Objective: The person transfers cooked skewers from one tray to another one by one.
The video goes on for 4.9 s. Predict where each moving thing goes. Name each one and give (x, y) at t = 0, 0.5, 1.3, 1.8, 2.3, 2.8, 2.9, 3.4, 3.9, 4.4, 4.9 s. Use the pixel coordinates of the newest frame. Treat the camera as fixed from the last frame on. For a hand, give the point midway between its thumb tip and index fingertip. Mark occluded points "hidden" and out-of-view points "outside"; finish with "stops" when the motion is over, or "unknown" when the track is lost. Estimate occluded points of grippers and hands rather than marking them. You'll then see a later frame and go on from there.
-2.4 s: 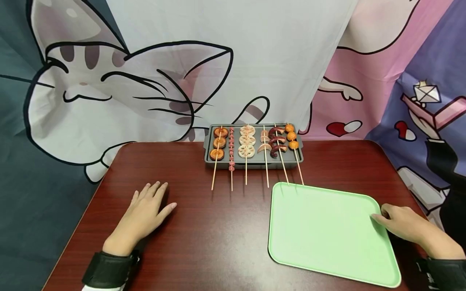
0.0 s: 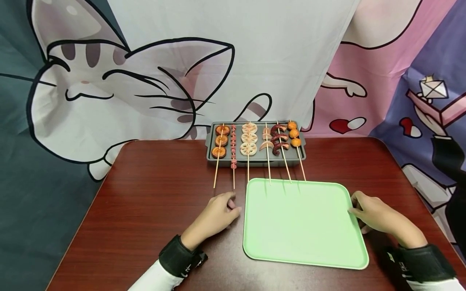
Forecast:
light green plastic tray: (303, 222) (297, 221) (287, 220) (280, 218) (273, 216) (266, 214) (265, 213) (260, 212) stops
left hand: (233, 200) (238, 200) (228, 200) (223, 200) (218, 199) (211, 198) (210, 198) (206, 196) stops
right hand: (345, 209) (338, 208) (329, 209) (322, 208) (315, 206) (309, 203) (307, 203) (302, 201) (301, 201) (302, 196) (299, 182)

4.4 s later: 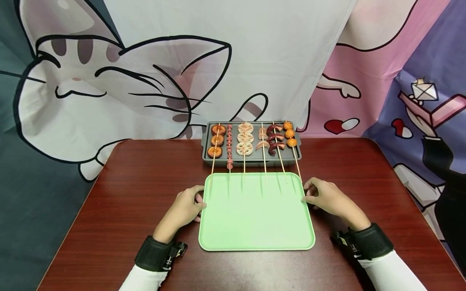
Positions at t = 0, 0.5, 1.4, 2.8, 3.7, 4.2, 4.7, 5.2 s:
skewer with three orange balls: (291, 142) (291, 142) (291, 142) (293, 142) (297, 152) (298, 159) (298, 169) (301, 177)
right hand: (298, 195) (295, 182) (289, 170) (287, 174) (292, 188) (293, 197) (295, 208) (299, 220)

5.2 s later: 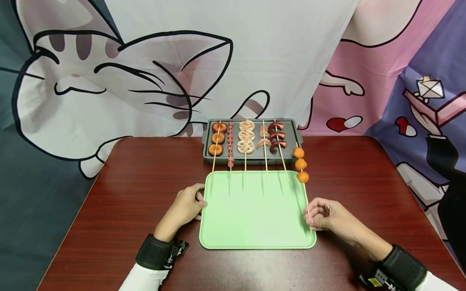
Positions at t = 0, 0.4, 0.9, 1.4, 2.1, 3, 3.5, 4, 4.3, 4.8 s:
skewer with three orange balls: (303, 176) (303, 183) (303, 195) (303, 201) (302, 205) stops
right hand: (301, 219) (302, 226) (305, 240) (306, 246) (306, 248) (311, 251) (309, 247) (309, 229) (303, 209) (296, 178)

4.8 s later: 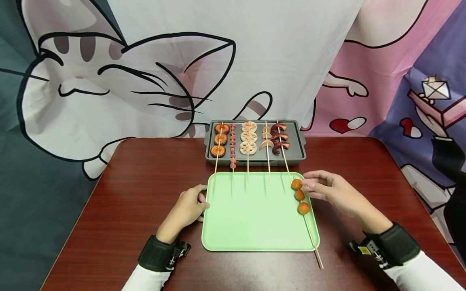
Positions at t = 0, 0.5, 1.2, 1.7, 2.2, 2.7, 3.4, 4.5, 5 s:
dark red octopus tentacle skewer: (281, 145) (281, 145) (281, 144) (281, 144) (281, 145) (282, 144) (287, 148) (293, 163) (296, 172)
right hand: (299, 180) (291, 166) (282, 167) (278, 167) (278, 169) (279, 170) (284, 176) (292, 199) (295, 210)

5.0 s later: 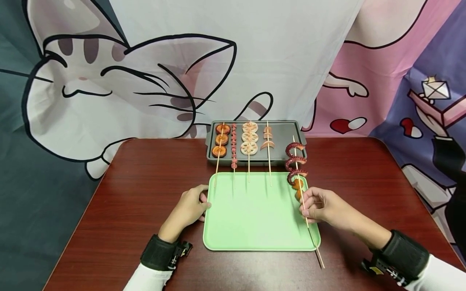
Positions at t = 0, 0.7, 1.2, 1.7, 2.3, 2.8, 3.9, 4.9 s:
dark red octopus tentacle skewer: (297, 172) (298, 188) (294, 198) (291, 203) (288, 206) stops
right hand: (296, 209) (297, 227) (295, 239) (293, 243) (290, 245) (289, 245) (293, 222) (283, 176)

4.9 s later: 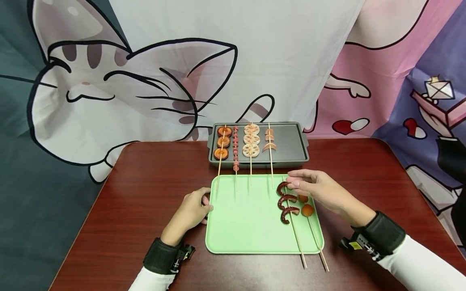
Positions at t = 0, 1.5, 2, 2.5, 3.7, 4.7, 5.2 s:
pale pink shrimp skewer: (270, 146) (269, 146) (269, 146) (270, 146) (274, 154) (278, 173) (276, 186)
right hand: (285, 178) (263, 173) (261, 173) (262, 174) (267, 191) (274, 215) (273, 231)

